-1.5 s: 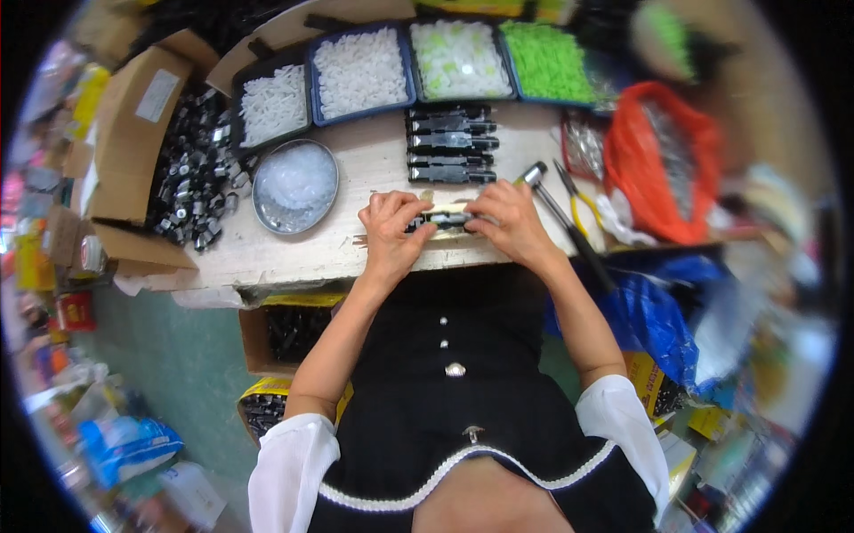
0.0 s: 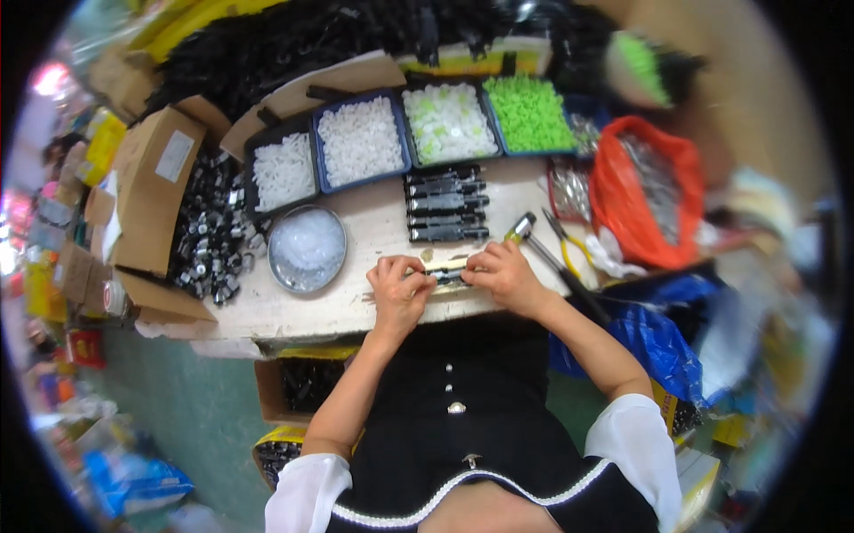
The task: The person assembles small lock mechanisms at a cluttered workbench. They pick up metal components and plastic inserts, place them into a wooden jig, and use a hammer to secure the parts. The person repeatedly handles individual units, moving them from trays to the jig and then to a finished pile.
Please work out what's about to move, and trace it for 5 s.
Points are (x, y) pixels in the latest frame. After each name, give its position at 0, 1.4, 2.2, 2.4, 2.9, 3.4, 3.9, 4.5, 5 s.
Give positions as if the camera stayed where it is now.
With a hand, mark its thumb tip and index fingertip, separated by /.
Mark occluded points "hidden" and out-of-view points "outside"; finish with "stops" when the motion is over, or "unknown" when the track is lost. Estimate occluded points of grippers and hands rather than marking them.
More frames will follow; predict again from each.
small hammer with yellow-tipped head: (554, 264) (554, 264) (554, 264) (554, 264) (554, 264) (554, 264) (550, 260) (518, 290) (520, 294)
black plastic mechanism body: (447, 276) (450, 273) (427, 299) (427, 299) (427, 299) (403, 297) (437, 288) stops
black plastic cover: hidden outside (464, 255) (468, 241) (418, 275) (416, 275) (443, 271) stops
black plastic cover: hidden outside (458, 146) stops
left hand: (431, 284)/(430, 282) (434, 288)/(431, 286) (458, 277)/(477, 288) (425, 290)/(425, 280) (396, 296)/(383, 265) (401, 291)/(401, 257) (406, 287)/(434, 272) (396, 287)/(435, 274) (404, 285)/(438, 275)
right hand: (481, 280)/(467, 278) outside (470, 252)/(455, 233) (471, 253)/(461, 230) (425, 285)/(410, 271) (435, 279)/(427, 259) (536, 246)/(536, 229) (482, 272)/(487, 262) (473, 280)/(480, 270)

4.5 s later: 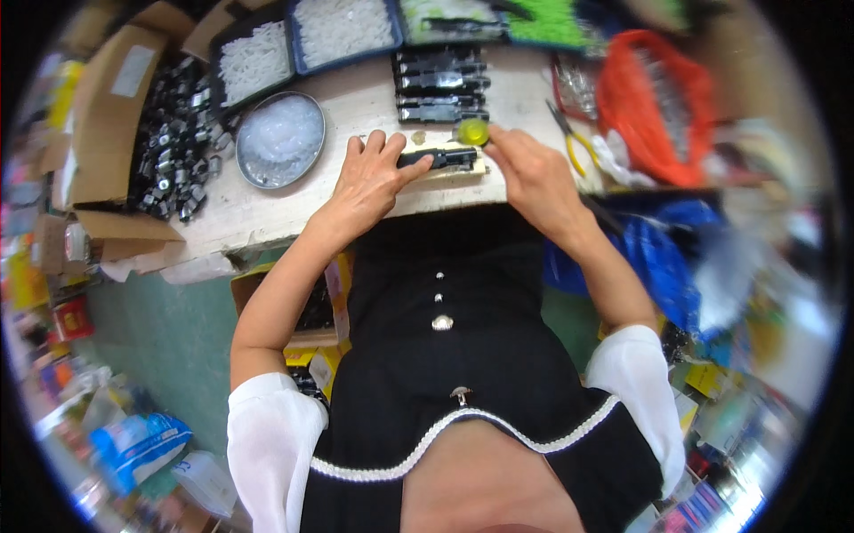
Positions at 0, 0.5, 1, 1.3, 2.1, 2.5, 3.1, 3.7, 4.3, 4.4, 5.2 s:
small hammer with yellow-tipped head: (532, 173) (529, 184) (498, 173) (489, 152) (549, 161) (553, 152) stops
black plastic mechanism body: (439, 161) (435, 161) (419, 163) (413, 163) (440, 160) (447, 117) stops
black plastic cover: (439, 157) (436, 158) (420, 160) (418, 160) (442, 158) (447, 117) stops
black plastic mechanism body: hidden hidden hidden hidden hidden hidden hidden hidden (440, 119) (439, 149) (427, 160)
left hand: (384, 174)/(429, 159) (393, 171)/(433, 160) (394, 171)/(407, 122) (393, 174)/(385, 119) (411, 172)/(424, 136) (422, 114)/(436, 103) (268, 157)/(265, 150) (227, 210)/(221, 203) (239, 164)/(226, 153) (240, 158)/(226, 147) (246, 196)/(237, 185)
right hand: (489, 152)/(494, 143) (474, 165)/(481, 156) (455, 156)/(451, 145) (431, 134)/(435, 131) (521, 136)/(521, 117) (543, 118)/(542, 99) outside outside (432, 116)/(429, 103) (442, 152)/(436, 139) (423, 193)/(399, 163)

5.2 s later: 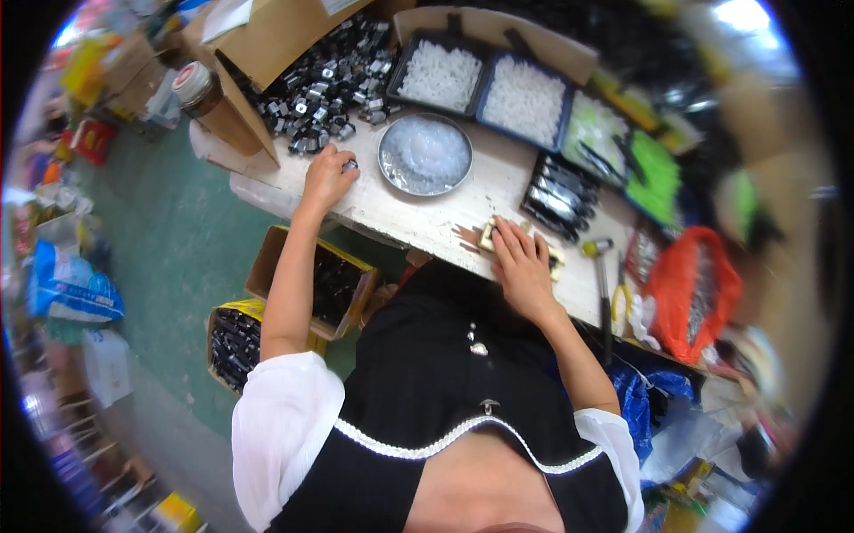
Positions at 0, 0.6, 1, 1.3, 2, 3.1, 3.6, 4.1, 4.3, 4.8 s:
small silver metal cap: (350, 164) (499, 230) stops
small white plastic insert: hidden hidden hidden hidden hidden (544, 154) (532, 221) (528, 223) (526, 222) (522, 214)
small metal spring: hidden hidden hidden hidden hidden (616, 238) (541, 214) (533, 215) (530, 215) (528, 208)
left hand: (354, 172)/(352, 158) (494, 229)/(496, 218) (491, 224)/(489, 219) (492, 232)/(487, 226) (510, 120)/(505, 108) (541, 153)/(549, 145) (531, 227)/(541, 201) (527, 231)/(537, 202) (524, 230)/(533, 201) (519, 221)/(526, 202)
right hand: (499, 266)/(497, 233) (533, 243)/(525, 235) (527, 244)/(521, 237) (527, 242)/(520, 236) (636, 258)/(637, 257) (620, 233)/(618, 226) (547, 217)/(545, 215) (540, 218)/(538, 217) stops

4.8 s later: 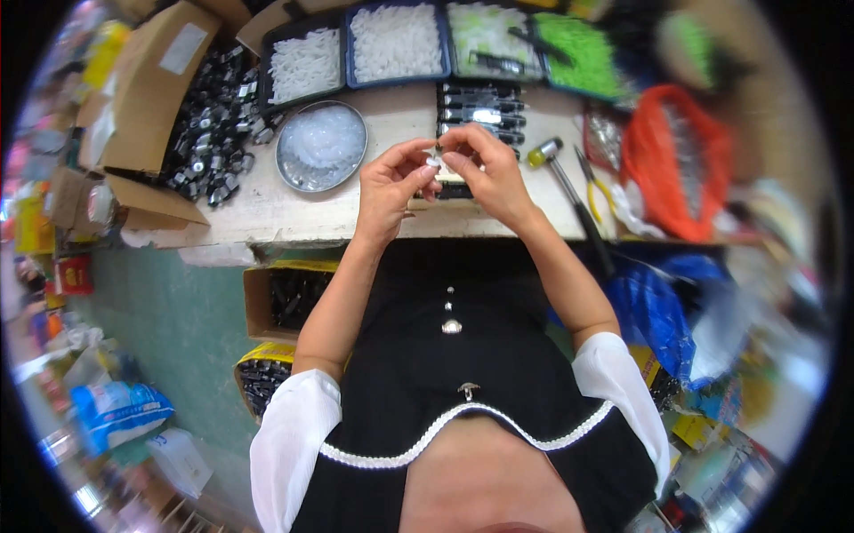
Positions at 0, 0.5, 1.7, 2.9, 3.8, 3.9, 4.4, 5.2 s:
small white plastic insert: hidden hidden hidden (464, 53) (471, 161) (468, 164) (457, 168) (446, 189)
left hand: (433, 168)/(433, 145) (438, 172)/(436, 156) (473, 84)/(462, 74) (466, 69)/(468, 63) (470, 165)/(475, 152) (466, 169)/(472, 156) (449, 170)/(452, 166) (442, 204)/(442, 179)
right hand: (447, 157)/(448, 152) (448, 167)/(450, 164) (601, 146)/(604, 138) (602, 137)/(600, 126) (487, 145)/(484, 143) (483, 148)/(481, 148) (462, 163)/(463, 156) (461, 196)/(459, 191)

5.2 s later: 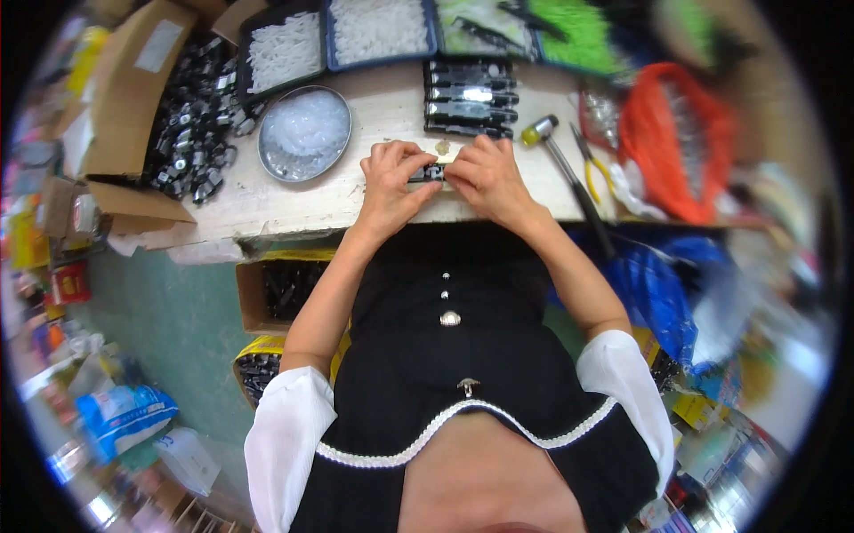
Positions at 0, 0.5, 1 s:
left hand: (433, 187)/(432, 161) (435, 183)/(436, 165) (483, 79)/(485, 70)
right hand: (452, 179)/(450, 173) (472, 166)/(468, 160) (579, 134)/(578, 127)

